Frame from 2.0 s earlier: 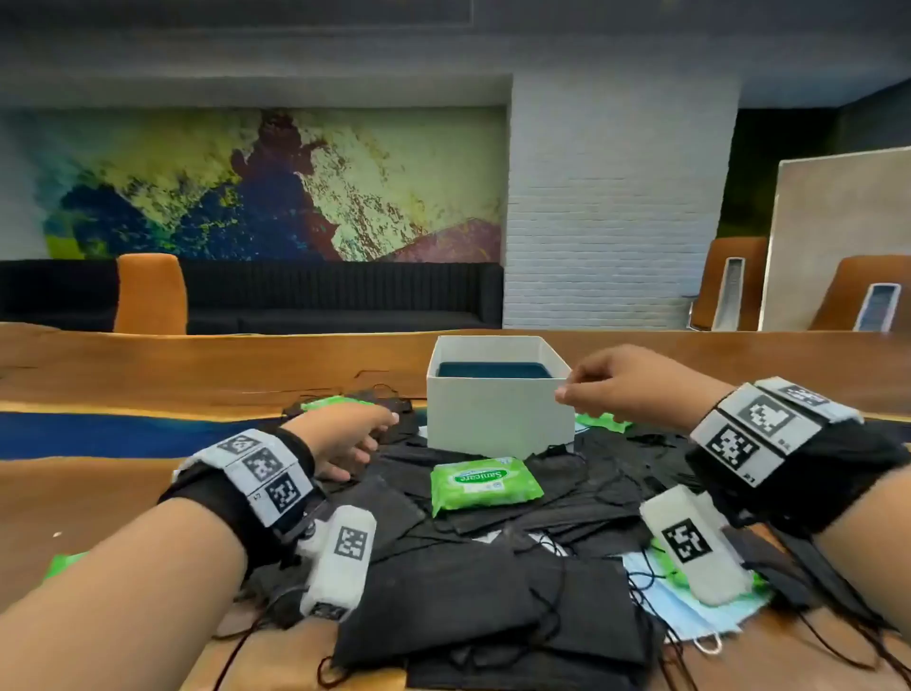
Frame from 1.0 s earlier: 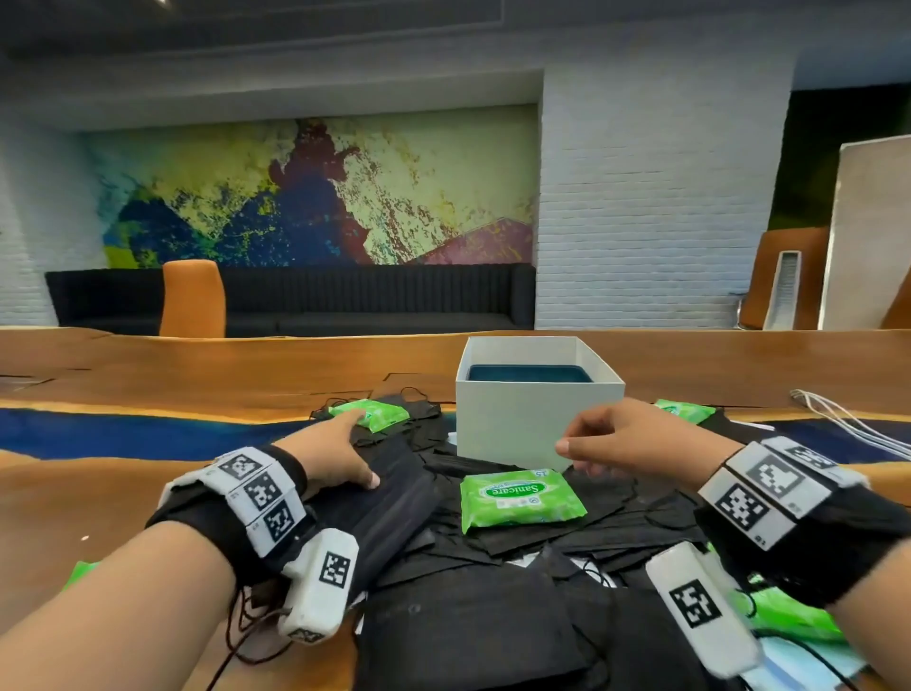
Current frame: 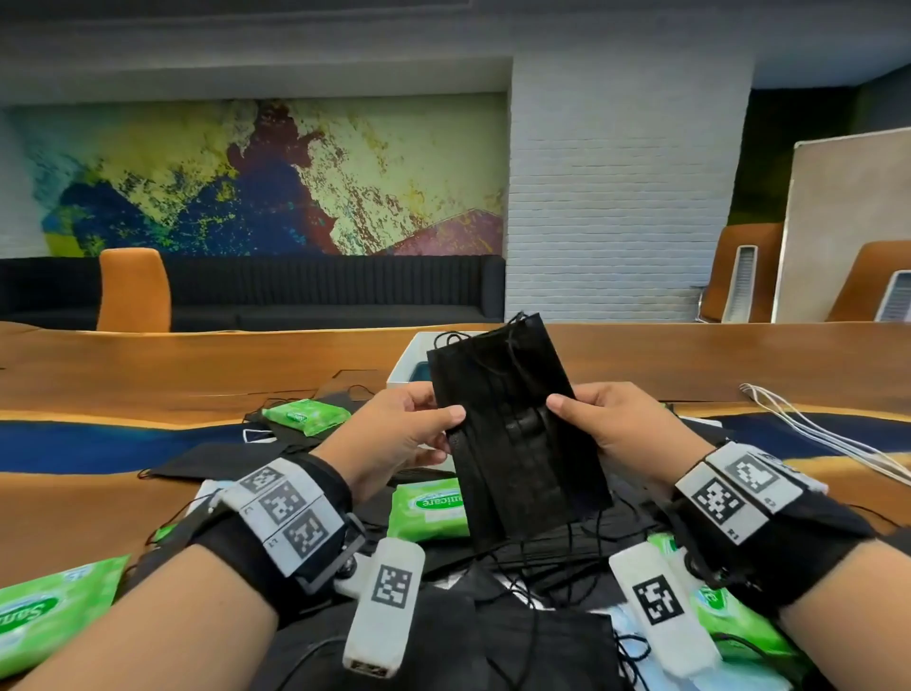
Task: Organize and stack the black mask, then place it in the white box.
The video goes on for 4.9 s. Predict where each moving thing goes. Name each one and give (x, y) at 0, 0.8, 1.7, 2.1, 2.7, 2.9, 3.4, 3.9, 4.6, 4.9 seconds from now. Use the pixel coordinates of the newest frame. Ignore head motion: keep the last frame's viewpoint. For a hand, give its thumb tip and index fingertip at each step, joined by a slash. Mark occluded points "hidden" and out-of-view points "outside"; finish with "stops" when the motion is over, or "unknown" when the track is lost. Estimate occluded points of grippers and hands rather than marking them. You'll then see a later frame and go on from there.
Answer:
stack of black face masks: (518, 432) (539, 423) (501, 427) (484, 449) (494, 438) (500, 412) (492, 407) (500, 448) (363, 417) (364, 426)
black face mask: hidden hidden (366, 503) (352, 588) (351, 496) (370, 416) hidden hidden hidden hidden
black face mask: (434, 648) (434, 648) (434, 648) (434, 648) (434, 648) (434, 648) (434, 648) (434, 648) (434, 648) (372, 671)
left hand: (462, 413)/(473, 409) (342, 507)/(313, 491) (408, 406)/(413, 409) (343, 541)/(338, 519) (362, 472)/(373, 473) (369, 398)/(383, 383) (447, 380)/(475, 365) (495, 439)/(505, 411) (363, 399)/(375, 384) (368, 407)/(377, 388)
right hand: (544, 397)/(531, 421) (544, 414)/(532, 402) (537, 408)/(514, 385) (507, 435)/(488, 421) (520, 428)/(502, 415) (532, 411)/(517, 390) (520, 402)/(509, 372) (507, 436)/(509, 399) (431, 616)/(423, 591) (438, 622)/(443, 591)

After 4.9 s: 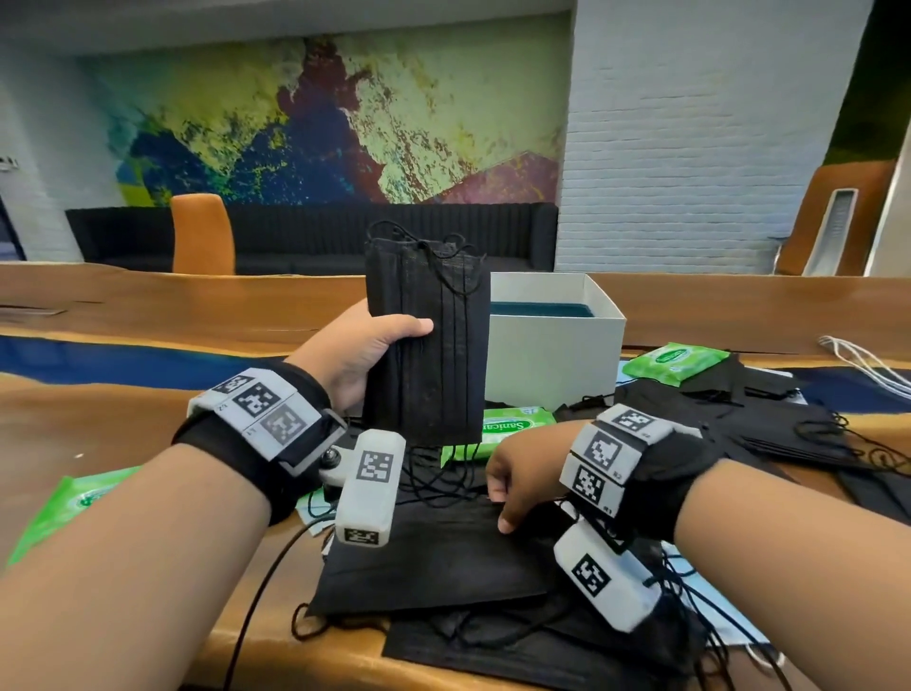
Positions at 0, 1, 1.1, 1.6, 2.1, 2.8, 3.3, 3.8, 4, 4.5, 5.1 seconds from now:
stack of black face masks: (427, 343) (514, 331) (519, 337) (524, 347) (545, 402) (538, 407) (559, 400) (571, 385) (572, 382) (571, 378) (576, 401)
black face mask: (431, 558) (636, 286) (643, 320) hidden hidden hidden hidden hidden hidden hidden hidden
left hand: (429, 328)/(437, 313) (504, 296)/(531, 307) (511, 299)/(538, 308) (519, 316)/(528, 301) (547, 370)/(530, 295) (547, 365)/(546, 331) (566, 391)/(548, 347) (533, 395)/(545, 365) (526, 388)/(544, 360) (557, 376)/(567, 345) (537, 343)/(516, 270)
right hand: (491, 527)/(495, 502) (603, 362)/(620, 342) (587, 379)/(601, 356) (582, 398)/(571, 381) (565, 402)/(564, 334) (568, 373)/(565, 343) (588, 361)/(591, 338) (627, 370)/(622, 356) (641, 358)/(627, 335) (619, 360)/(617, 334) (629, 366)/(633, 351)

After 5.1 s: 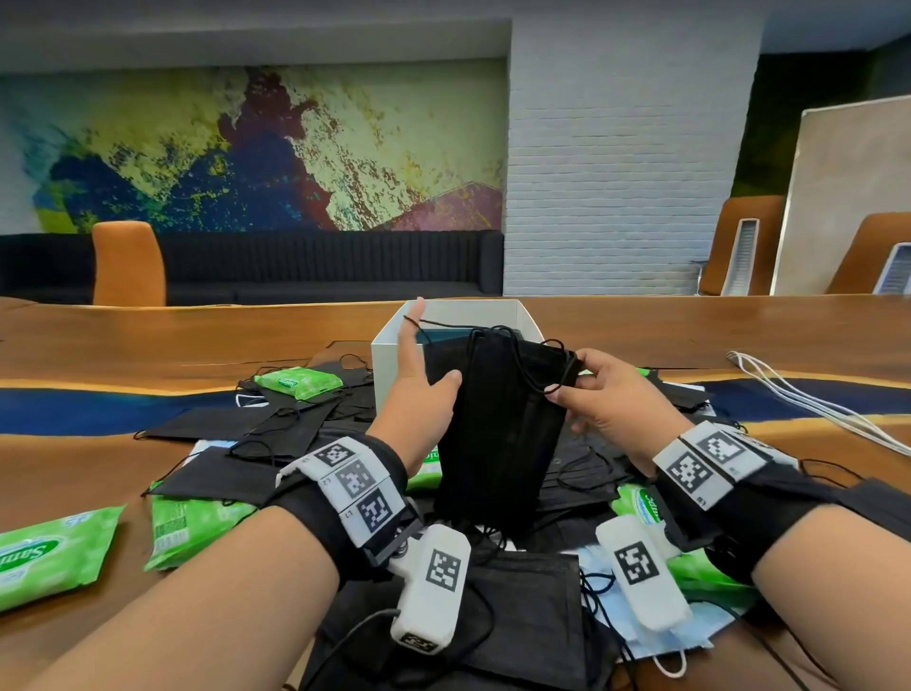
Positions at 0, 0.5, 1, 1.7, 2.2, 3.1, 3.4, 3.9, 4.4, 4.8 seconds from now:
stack of black face masks: (497, 427) (496, 447) (501, 440) (484, 386) (544, 274) (476, 276) (450, 289) (480, 334) hidden hidden
white box with teal insert: (453, 325) (453, 325) (453, 325) (453, 325) (462, 369) (460, 354) (455, 350) (448, 348) (451, 360) (452, 371)
left hand: (458, 372)/(434, 301) (446, 344)/(478, 375) (490, 340)/(511, 395) (495, 370)/(502, 361) (389, 339)/(377, 350) (397, 363)/(383, 337) (390, 372)/(382, 337) (388, 375)/(383, 338) (391, 359)/(391, 337) (396, 343)/(398, 359)
right hand: (545, 390)/(548, 375) (538, 396)/(526, 371) (530, 380)/(534, 355) (523, 351)/(516, 347) (596, 284)/(582, 276) (524, 274)/(506, 270) (497, 281)/(483, 280) (494, 315)/(502, 312) (491, 274)/(485, 278) (522, 355)/(512, 360)

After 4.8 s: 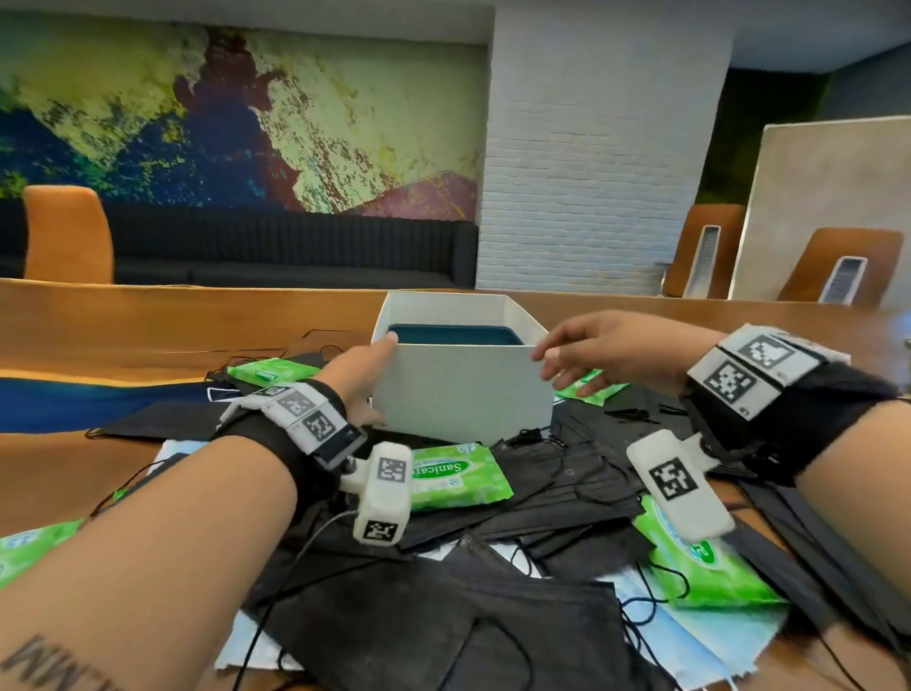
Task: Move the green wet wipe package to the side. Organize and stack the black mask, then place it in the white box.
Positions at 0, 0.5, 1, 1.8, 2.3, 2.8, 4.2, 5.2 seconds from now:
white box with teal insert: (463, 370) (478, 400) stops
green wet wipe package: (448, 476) (448, 476) (446, 484) (607, 421) (707, 470) (690, 491) stops
stack of black face masks: hidden hidden hidden (484, 484) (478, 476) (466, 434) (559, 373) (580, 362)
left hand: (401, 338)/(398, 355) (393, 443)/(363, 453) (403, 462)/(394, 472) (494, 442)/(485, 438) (488, 536)/(474, 474) (443, 448)/(456, 440) (410, 547)/(447, 506) (397, 342)/(439, 331)
right hand: (545, 358)/(534, 362) (495, 458)/(509, 469) (480, 474)/(490, 476) (599, 385)/(613, 414) (719, 455)/(735, 466) (676, 432)/(687, 447) (572, 360)/(571, 346) (572, 328)/(570, 322)

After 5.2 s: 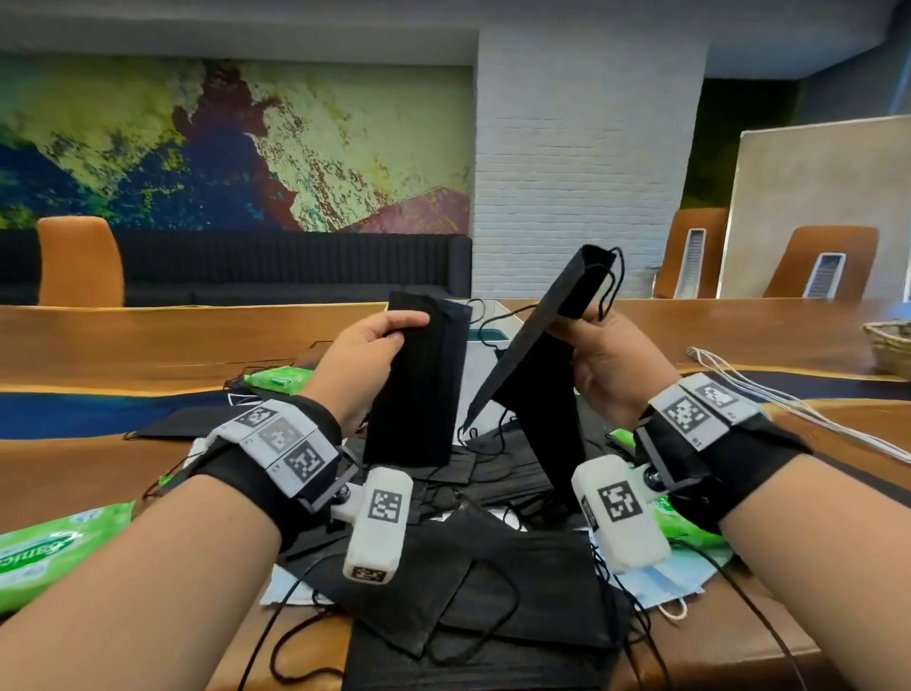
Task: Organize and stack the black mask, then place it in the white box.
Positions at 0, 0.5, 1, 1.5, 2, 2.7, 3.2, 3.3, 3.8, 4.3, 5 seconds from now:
stack of black face masks: (544, 342) (473, 365) (381, 373) (441, 408) (443, 426) (444, 397) (444, 396) (444, 395) (444, 405) (337, 340) (191, 346)
left hand: (398, 337)/(433, 326) (454, 318)/(464, 300) (352, 321)/(326, 265) (420, 348)/(428, 323) (437, 372)/(451, 371) (421, 385)/(443, 374) (405, 407)/(428, 365) (408, 412)/(429, 363) (449, 409)/(446, 378) (336, 336)/(350, 313) (190, 341)/(220, 335)
right hand: (538, 317)/(536, 312) (480, 334)/(472, 332) (578, 344)/(564, 289) (503, 333)/(511, 294) (480, 361)/(494, 346) (470, 393)/(469, 389) (479, 384)/(484, 392) (477, 385)/(479, 391) (454, 392)/(457, 361) (455, 408)/(449, 405) (392, 461)/(410, 432)

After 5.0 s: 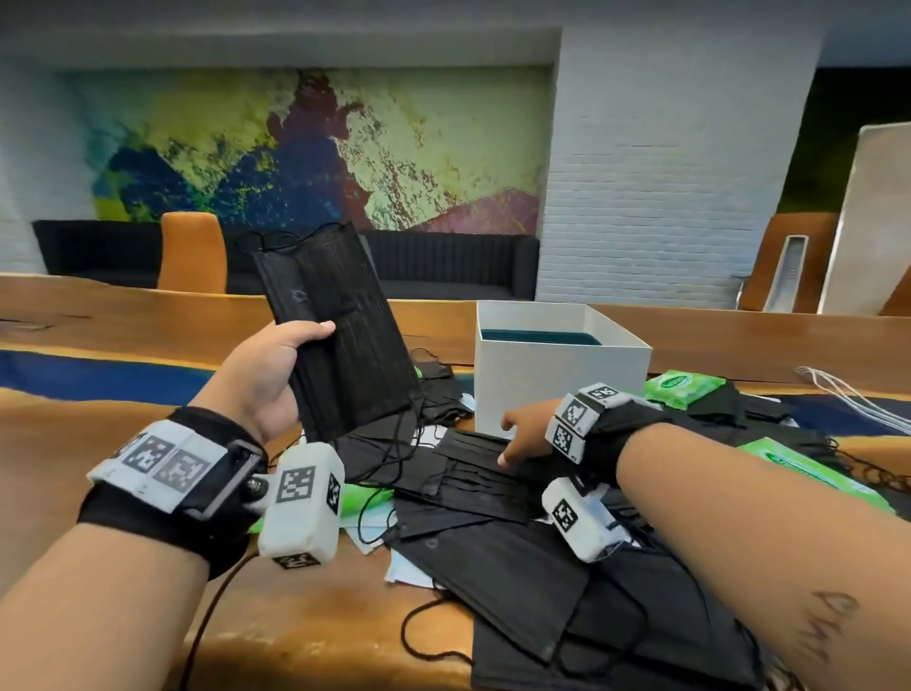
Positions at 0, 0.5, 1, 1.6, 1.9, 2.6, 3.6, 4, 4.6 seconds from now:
stack of black face masks: (337, 332) (333, 349) (383, 352) (454, 397) (484, 399) (365, 370) (333, 373) (422, 423) (509, 423)
black face mask: (491, 456) (532, 433) (552, 483) (554, 326) hidden hidden hidden hidden hidden
black face mask: hidden hidden hidden hidden hidden (477, 487) (487, 469) (563, 383) hidden
left hand: (334, 327)/(359, 323) (329, 345)/(351, 334) (381, 344)/(400, 339) (443, 364)/(465, 374) (466, 365)/(512, 395) (353, 348)/(375, 348) (316, 350)/(343, 354) (396, 380)/(424, 398) (511, 392)/(520, 395)
right hand: (496, 457)/(509, 430) (534, 435)/(550, 427) (565, 458)/(580, 453) (564, 329)/(552, 307) (495, 388)/(495, 368) (468, 416)/(478, 424) (503, 457)/(516, 450) (582, 383)/(563, 371) (536, 436)/(518, 423)

